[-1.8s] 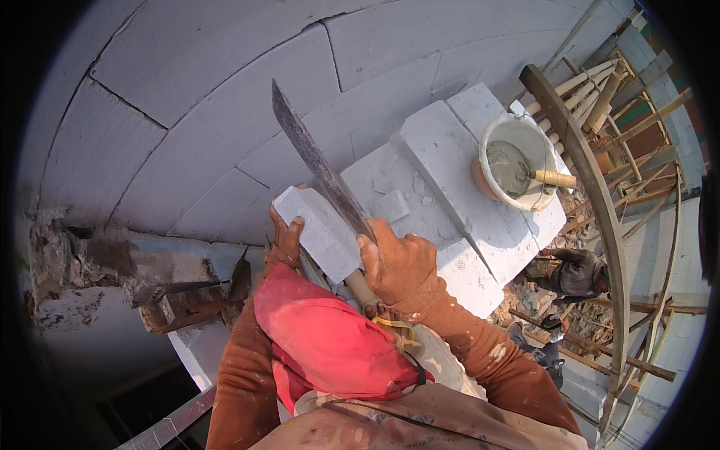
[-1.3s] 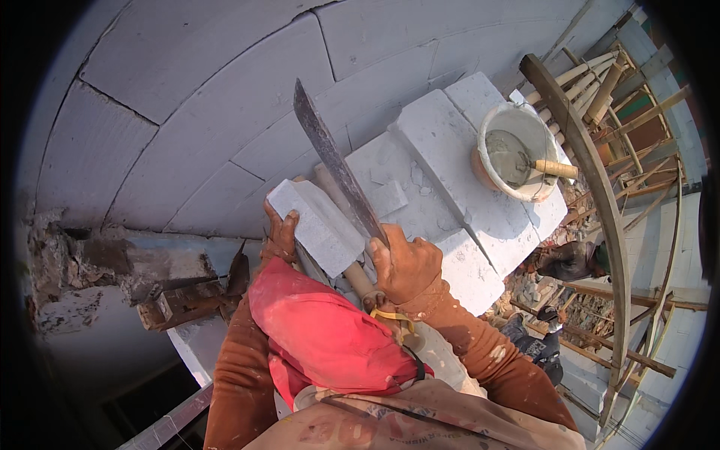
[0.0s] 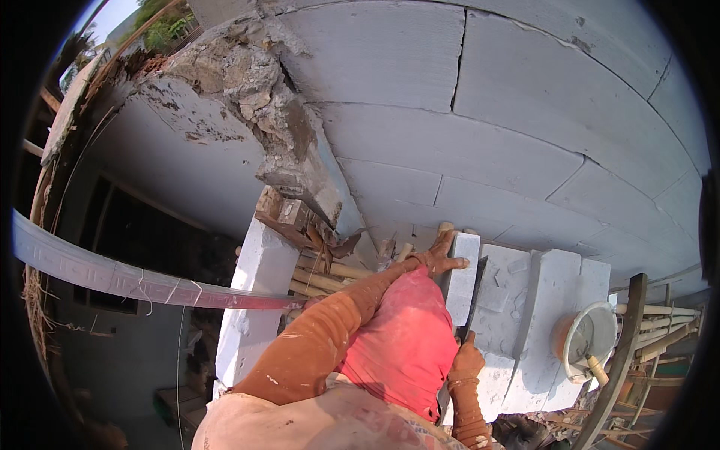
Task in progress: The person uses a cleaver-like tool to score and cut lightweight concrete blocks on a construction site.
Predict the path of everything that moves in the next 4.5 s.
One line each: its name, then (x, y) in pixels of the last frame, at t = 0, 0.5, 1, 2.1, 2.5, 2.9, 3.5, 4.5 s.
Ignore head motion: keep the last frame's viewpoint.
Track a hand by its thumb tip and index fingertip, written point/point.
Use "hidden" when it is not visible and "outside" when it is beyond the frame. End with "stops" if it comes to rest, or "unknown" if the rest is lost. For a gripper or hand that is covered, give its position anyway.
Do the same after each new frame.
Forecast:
dark steel cleaver: (475, 295) (525, 321) (519, 348) (506, 303) (589, 294) (489, 301) (500, 272) (500, 264)
notched white concrete block: (461, 277) (456, 277) (451, 277) (454, 279) (449, 277) stops
left hand: (465, 265)/(460, 232) (459, 259)/(457, 233) (452, 255)/(451, 233) (458, 257)/(454, 235) (449, 255)/(448, 234) (449, 258)/(445, 234) (446, 258)/(447, 236) (445, 256)/(442, 232)
right hand: (458, 338)/(469, 337) (484, 348)/(489, 345) (477, 355)/(485, 353) (480, 342)/(493, 337) (512, 343)/(525, 343) (472, 339)/(478, 337) (484, 321)/(494, 314) (489, 308)/(499, 301)

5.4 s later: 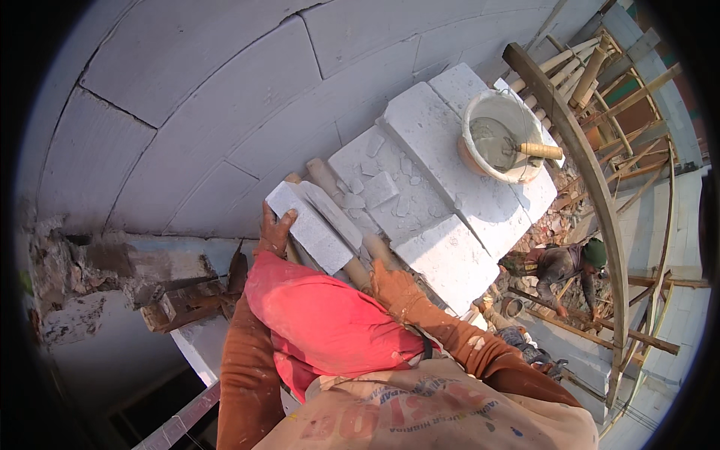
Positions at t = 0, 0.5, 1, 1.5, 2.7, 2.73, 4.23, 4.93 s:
dark steel cleaver: (340, 220) (344, 227) (348, 226) (346, 225) (365, 183) (363, 198) (408, 202) (425, 203)
notched white concrete block: (313, 227) (314, 224) (312, 224) (313, 224) (314, 226) (314, 225) (320, 226) (296, 186)
left hand: (292, 208)/(281, 193) (292, 207)/(282, 193) (291, 210)/(279, 196) (292, 210)/(282, 193) (292, 211)/(281, 195) (291, 211)/(281, 195) (304, 193)/(281, 189) (276, 167)/(248, 134)
right hand: (374, 266)/(378, 255) (375, 272)/(379, 261) (373, 266)/(378, 253) (371, 265)/(376, 256) (370, 255)/(377, 237) (369, 260)/(374, 244) (416, 234)/(425, 224) (446, 236)/(460, 231)

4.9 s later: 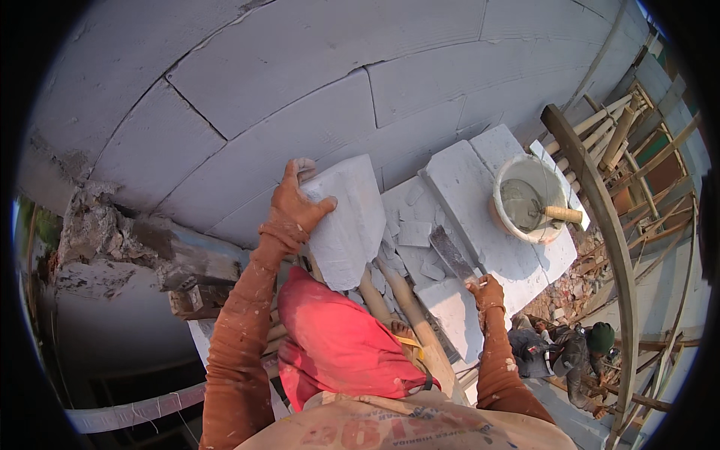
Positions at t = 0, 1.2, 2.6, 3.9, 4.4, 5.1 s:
notched white concrete block: (344, 220) (396, 155) hidden (169, 345) (164, 349) (159, 339)
left hand: (329, 200)/(309, 166) (361, 324)/(285, 243) unknown
right hand: (467, 287)/(481, 284) (399, 230)/(353, 221) (274, 322)/(253, 289) (273, 312)/(261, 288) (266, 308)/(257, 285) (171, 254)/(166, 236)

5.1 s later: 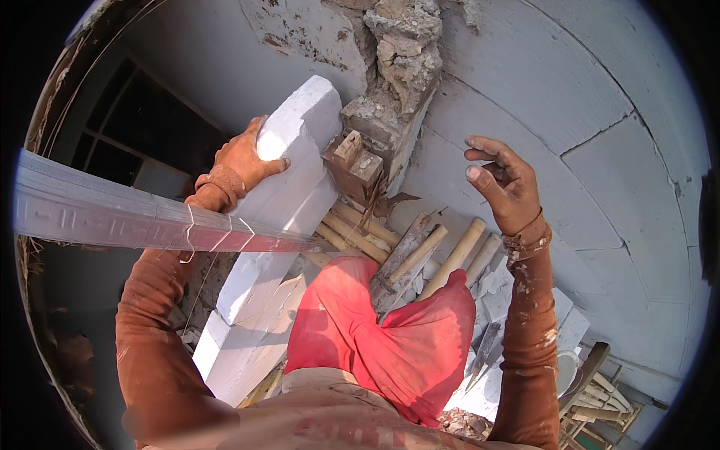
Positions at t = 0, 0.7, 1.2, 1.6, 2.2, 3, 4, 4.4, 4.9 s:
notched white concrete block: (290, 152) (277, 149) (277, 149) (277, 149) (277, 149) (282, 139) (305, 137) (285, 118) (276, 43)
left hand: (283, 165)/(266, 120) (216, 192)/(211, 181) (283, 347)/(279, 336) (330, 202)/(318, 184) (290, 118)/(282, 122) (296, 177)/(284, 140) (295, 180)/(282, 147) (255, 163)/(259, 120) (216, 93)/(333, 47)

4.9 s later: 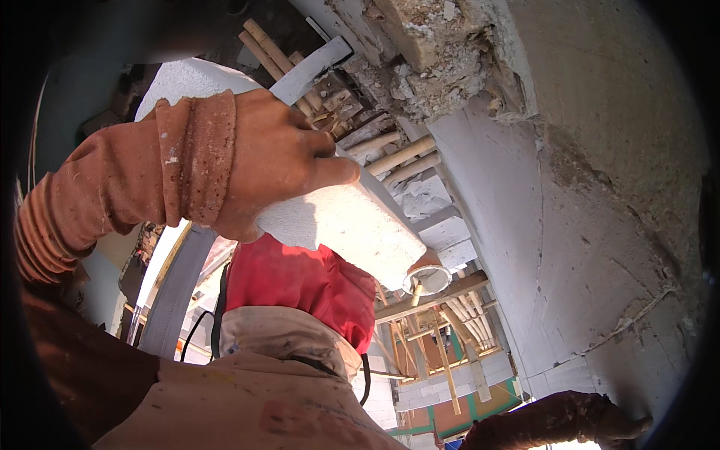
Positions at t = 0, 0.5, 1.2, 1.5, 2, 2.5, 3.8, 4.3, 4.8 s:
dark steel cleaver: (399, 227) (399, 227) (399, 227) (399, 227) (399, 227) (392, 221) (395, 212) (402, 211) (390, 190)
notched white concrete block: (298, 191) (464, 264) (432, 206) (413, 197) (398, 199) (401, 204) (397, 178) (402, 192) (402, 201)
left hand: (255, 210)/(340, 168) (428, 268)/(468, 239) (402, 211)/(425, 200) (404, 190)/(414, 188) (406, 193)/(414, 175) (414, 199)/(422, 176) (421, 172)/(424, 150) (427, 188)/(431, 167) (418, 199)/(430, 176)

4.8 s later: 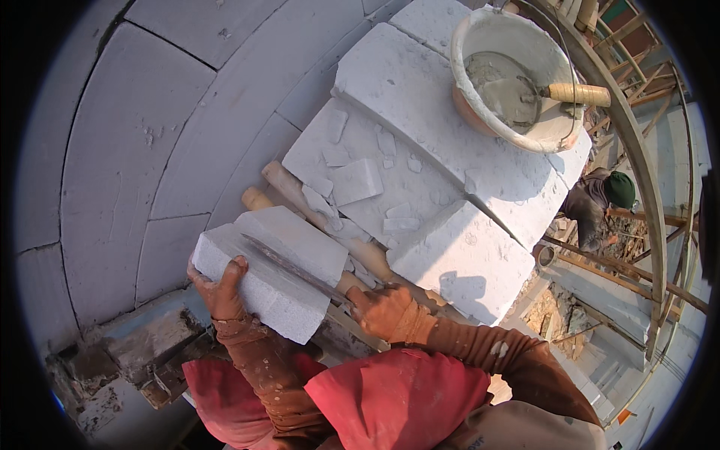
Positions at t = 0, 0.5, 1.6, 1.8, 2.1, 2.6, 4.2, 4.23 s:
dark steel cleaver: (298, 272) (261, 216) (535, 284) (293, 253) (541, 259) (492, 241) (287, 248) (294, 242)
notched white concrete block: (273, 270) (242, 263) stops
left hand: (235, 255)/(203, 243) (206, 244)/(179, 244) (218, 243)/(183, 241) (220, 244)/(184, 242) (218, 239)/(185, 236) (219, 236)/(185, 233) (213, 233)/(183, 230) (210, 233)/(182, 230)
right hand: (358, 304)/(358, 295) (326, 293)/(331, 277) (371, 301)/(374, 289) (360, 297)/(373, 292) (350, 295)/(352, 279) (357, 288)/(357, 271) (351, 276)/(355, 267) (351, 274)/(354, 264)

